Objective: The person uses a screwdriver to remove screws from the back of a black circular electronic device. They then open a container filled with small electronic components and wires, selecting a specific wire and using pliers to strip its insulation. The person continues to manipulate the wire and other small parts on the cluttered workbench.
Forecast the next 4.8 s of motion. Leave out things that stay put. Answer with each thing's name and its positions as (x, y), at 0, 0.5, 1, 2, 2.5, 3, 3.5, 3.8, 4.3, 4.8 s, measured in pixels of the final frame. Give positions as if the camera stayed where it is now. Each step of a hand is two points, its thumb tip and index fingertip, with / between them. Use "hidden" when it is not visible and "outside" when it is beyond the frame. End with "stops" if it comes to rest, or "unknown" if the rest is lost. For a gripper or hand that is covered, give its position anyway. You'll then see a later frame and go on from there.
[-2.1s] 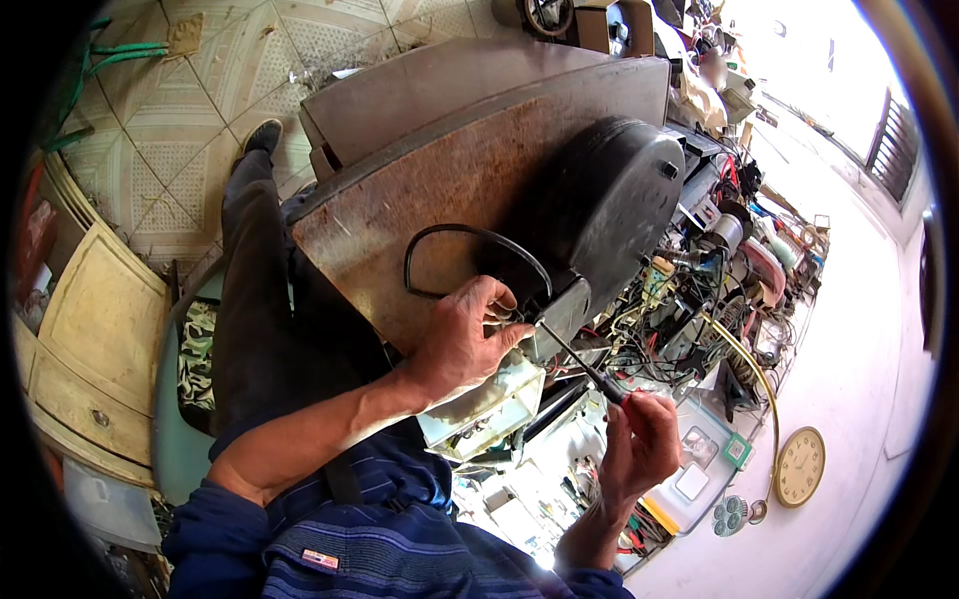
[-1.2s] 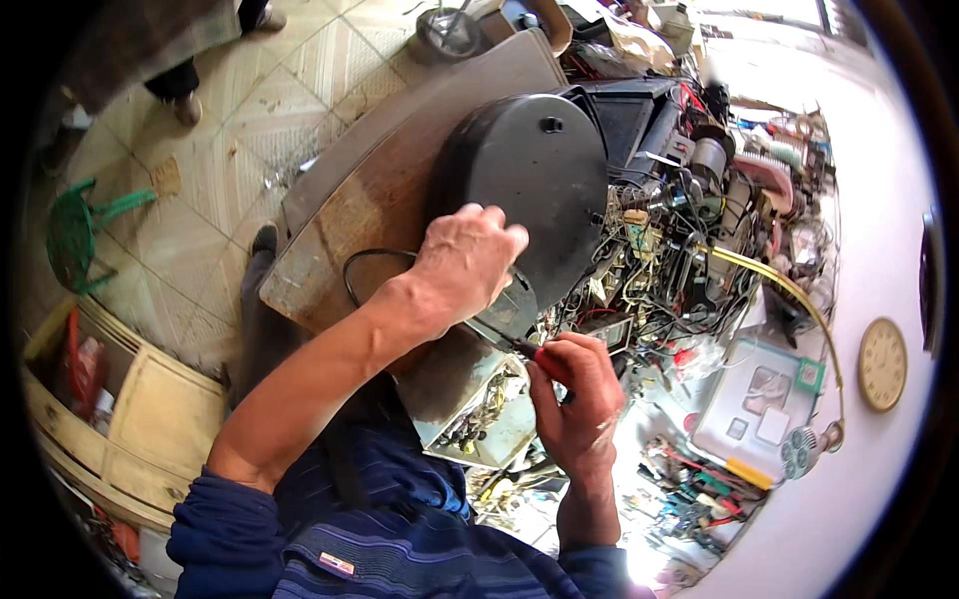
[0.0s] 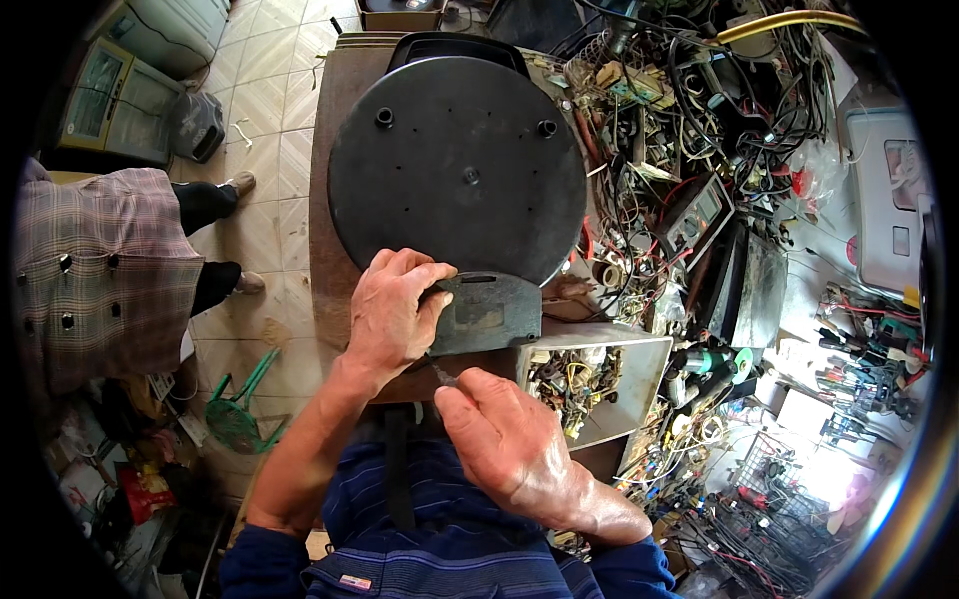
red-handled screwdriver: (447, 380) (441, 377) (436, 372) (432, 373) (421, 376) (420, 377) (431, 374) (440, 377) (448, 380) (438, 382)
left hand: (440, 301)/(446, 269) (422, 356)/(448, 275) (427, 354)/(450, 274) (435, 352)/(454, 274) (440, 354)/(453, 275) (437, 349)/(453, 276) stops
right hand: (455, 422)/(448, 392) (449, 424)/(442, 397) (448, 418)/(438, 394) (454, 403)/(462, 389) (436, 394)/(448, 392) (427, 403)/(446, 399) (455, 405)/(459, 391) (444, 396)/(456, 389) (458, 399)/(464, 392) (434, 402)/(448, 392)

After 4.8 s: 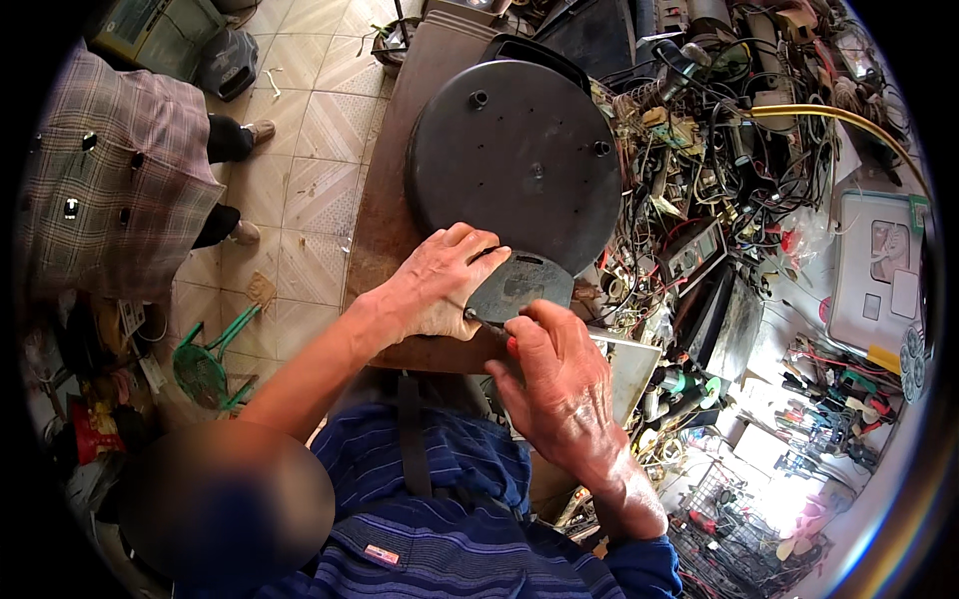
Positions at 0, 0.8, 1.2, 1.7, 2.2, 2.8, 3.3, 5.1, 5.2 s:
red-handled screwdriver: (505, 337) (495, 334) (493, 336) (491, 333) (491, 331) (494, 333) (493, 331) (573, 302) (572, 301)
left hand: (473, 314)/(506, 250) (471, 316)/(506, 251) (473, 315)/(503, 251) (473, 316)/(504, 250) (474, 317)/(506, 247) (475, 312)/(504, 250) (474, 312)/(507, 248) (513, 344)/(488, 307) (513, 344)/(489, 307)
right hand: (495, 356)/(515, 346) (500, 350)/(513, 344) (493, 348)/(514, 352) (492, 355)/(513, 357) (498, 351)/(516, 350) (499, 346)/(520, 351) (496, 350)/(507, 338) (587, 313)/(596, 295) (587, 313)/(596, 295)

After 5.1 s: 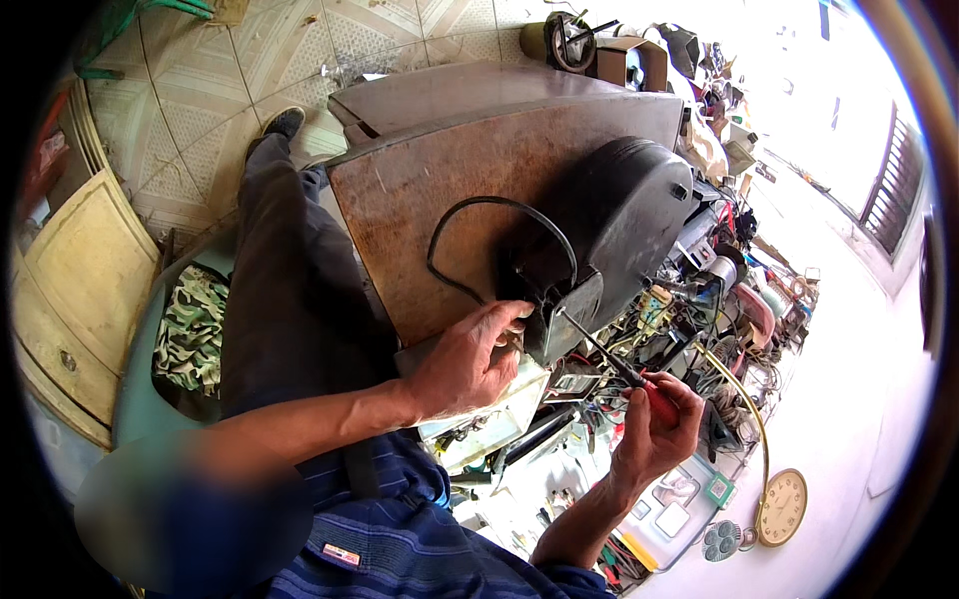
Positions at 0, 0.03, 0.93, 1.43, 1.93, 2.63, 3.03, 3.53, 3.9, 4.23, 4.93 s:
red-handled screwdriver: (626, 373) (627, 372) (626, 382) (623, 381) (621, 379) (618, 377) (616, 383) (617, 379) (610, 370) (607, 371) (602, 371)
left hand: (512, 354)/(526, 304) (512, 354)/(526, 305) (520, 339)/(524, 300) (527, 327)/(532, 293) (532, 324)/(534, 285) (540, 327)/(536, 282) (541, 326)/(536, 282) (541, 325)/(534, 283) (531, 317)/(525, 280) (543, 285)/(551, 263) (570, 274)/(575, 265)
right hand: (633, 389)/(658, 385) (633, 389)/(659, 385) (630, 396)/(655, 389) (625, 397)/(652, 393) (620, 399)/(647, 394) (623, 389)/(647, 385) (613, 397)/(640, 396) (610, 394)/(641, 390) (609, 386)/(634, 384) (596, 389)/(622, 387) (580, 401)/(612, 382)

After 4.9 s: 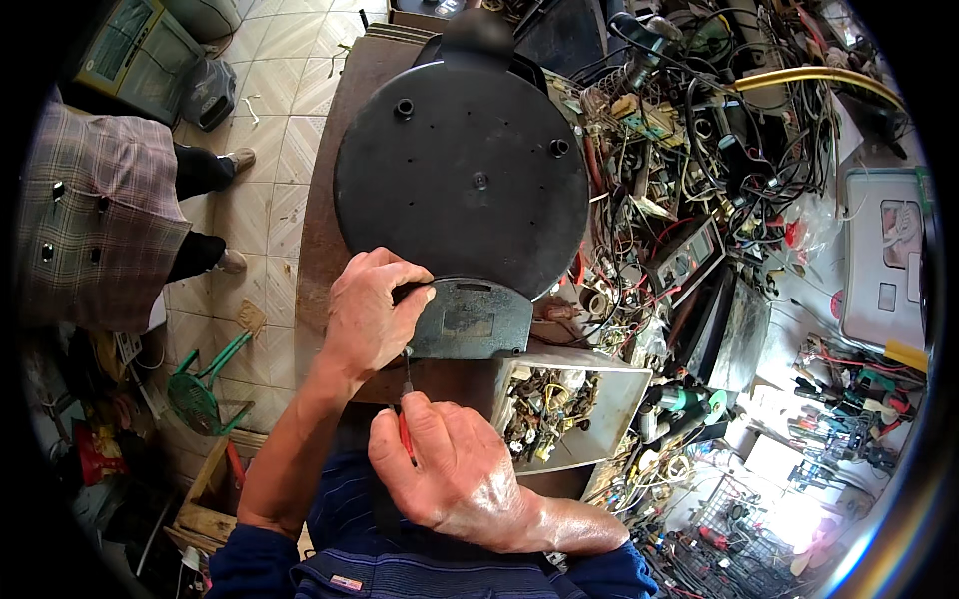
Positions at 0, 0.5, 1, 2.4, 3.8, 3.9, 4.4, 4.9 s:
red-handled screwdriver: (406, 398) (418, 394) (415, 396) (426, 379) (440, 391) (436, 393) (435, 383) (436, 380)
left hand: (425, 292)/(425, 278) (426, 302)/(436, 282) (419, 320)/(432, 295) (406, 354)/(412, 326) (405, 354)/(416, 307) (404, 357)/(415, 312) (405, 357)/(414, 311) (405, 348)/(421, 284)
right hand: (392, 439)/(393, 413) (410, 441)/(397, 413) (391, 454)/(400, 428) (431, 395)/(438, 379) (450, 419)/(456, 380) (446, 426)/(448, 383) (448, 422)/(450, 378) (448, 408)/(452, 371)

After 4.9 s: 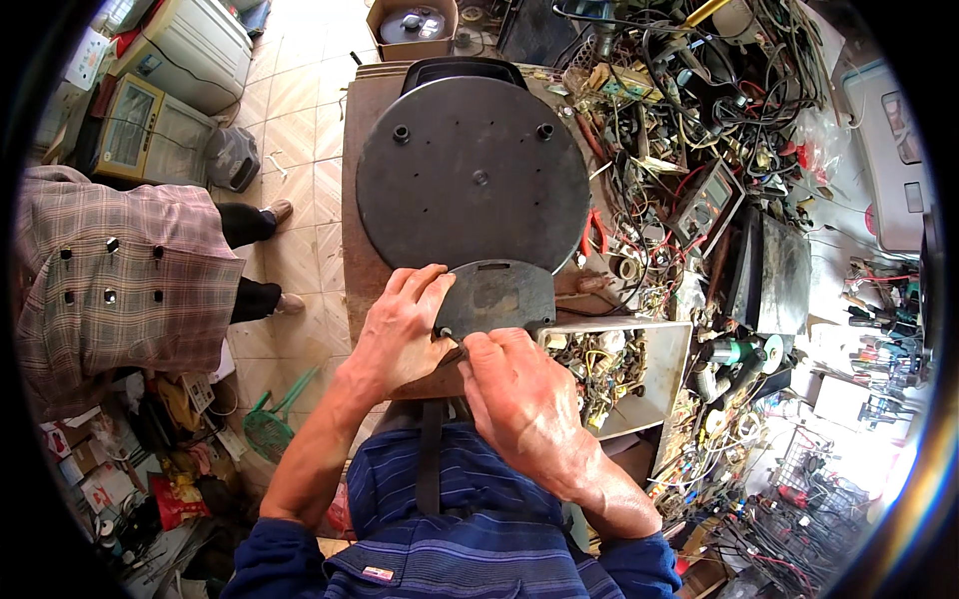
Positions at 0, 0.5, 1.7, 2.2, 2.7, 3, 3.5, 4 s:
left hand: (444, 336)/(447, 276) (453, 337)/(448, 278) (463, 335)/(457, 279) (472, 340)/(459, 276) (472, 335)/(458, 275) stops
right hand: (477, 374)/(473, 338) (479, 367)/(472, 335) (465, 346)/(479, 347) (460, 358)/(473, 355) (456, 362)/(471, 360) (447, 365)/(465, 369) (454, 365)/(469, 361) (465, 356)/(477, 348)

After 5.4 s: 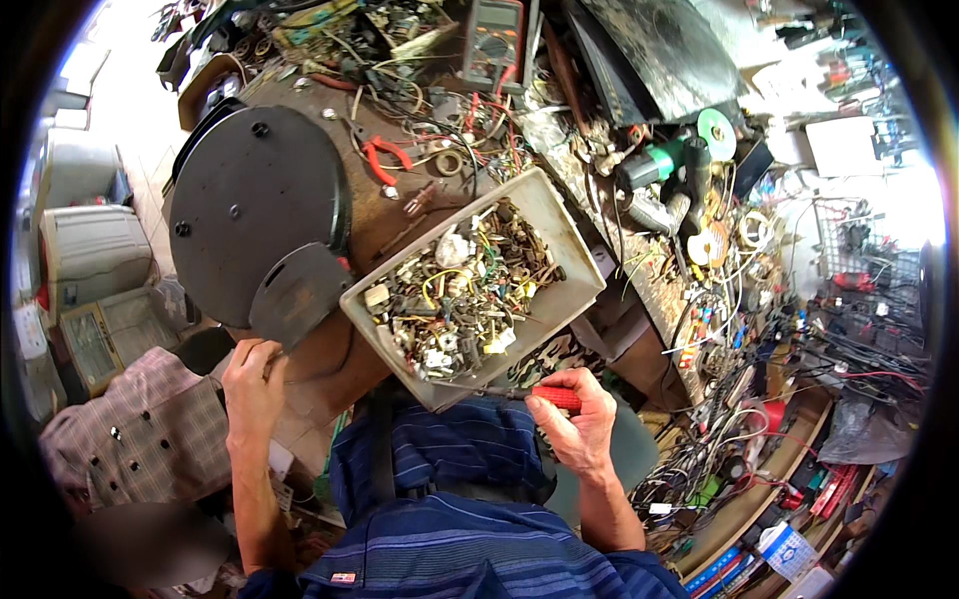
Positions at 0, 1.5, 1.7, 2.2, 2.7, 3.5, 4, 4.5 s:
red-handled screwdriver: (520, 394) (547, 331) (552, 324) (523, 321) (578, 277) (580, 282) (535, 294) (519, 334)
left hand: (281, 360)/(275, 348) (418, 200)/(417, 197) (414, 199)/(414, 199) (418, 197)/(419, 197) (430, 194)/(430, 195) stops
right hand: (525, 400)/(543, 385) (554, 346)/(567, 327) (548, 342)/(565, 317) (527, 346)/(531, 321) (568, 292)/(583, 278) (568, 296)/(584, 282) (535, 310)/(545, 296) (517, 347)/(530, 330)

